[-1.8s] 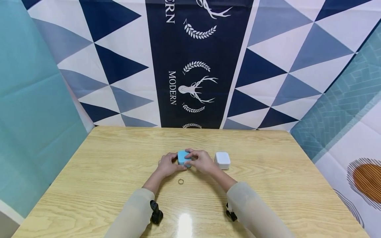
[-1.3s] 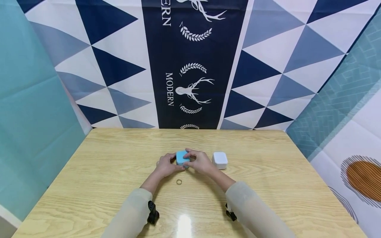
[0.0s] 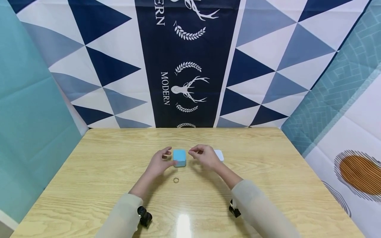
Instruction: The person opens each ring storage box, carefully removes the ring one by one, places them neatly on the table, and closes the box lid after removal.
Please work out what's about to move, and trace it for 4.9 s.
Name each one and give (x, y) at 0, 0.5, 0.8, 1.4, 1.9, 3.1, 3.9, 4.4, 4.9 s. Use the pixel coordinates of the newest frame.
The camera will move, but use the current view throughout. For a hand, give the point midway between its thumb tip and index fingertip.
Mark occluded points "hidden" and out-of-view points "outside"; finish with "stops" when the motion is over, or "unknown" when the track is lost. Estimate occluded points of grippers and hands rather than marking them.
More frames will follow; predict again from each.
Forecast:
left hand: (181, 154) (193, 152) (200, 154) (208, 155) (213, 157) (215, 159) (217, 159) stops
right hand: (195, 153) (206, 144) (211, 143) (221, 144) (226, 147) (225, 155) stops

